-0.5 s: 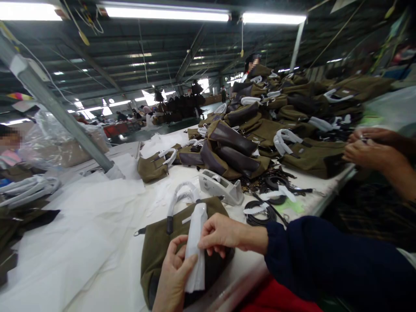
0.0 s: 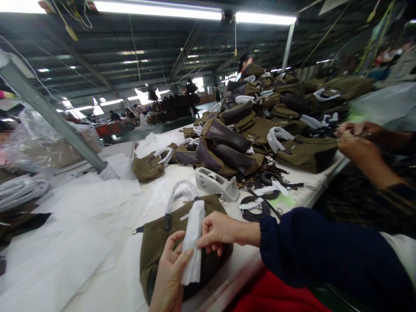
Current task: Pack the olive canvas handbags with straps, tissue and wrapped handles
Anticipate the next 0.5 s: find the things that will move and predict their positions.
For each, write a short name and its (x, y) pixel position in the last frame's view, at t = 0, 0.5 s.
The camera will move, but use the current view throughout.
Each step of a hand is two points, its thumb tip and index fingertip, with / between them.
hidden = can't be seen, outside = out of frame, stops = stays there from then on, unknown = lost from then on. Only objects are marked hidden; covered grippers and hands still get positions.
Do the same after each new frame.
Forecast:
small piece of clear tape: (195, 245) (190, 233)
right hand: (194, 250)/(206, 243) (200, 236)/(191, 230)

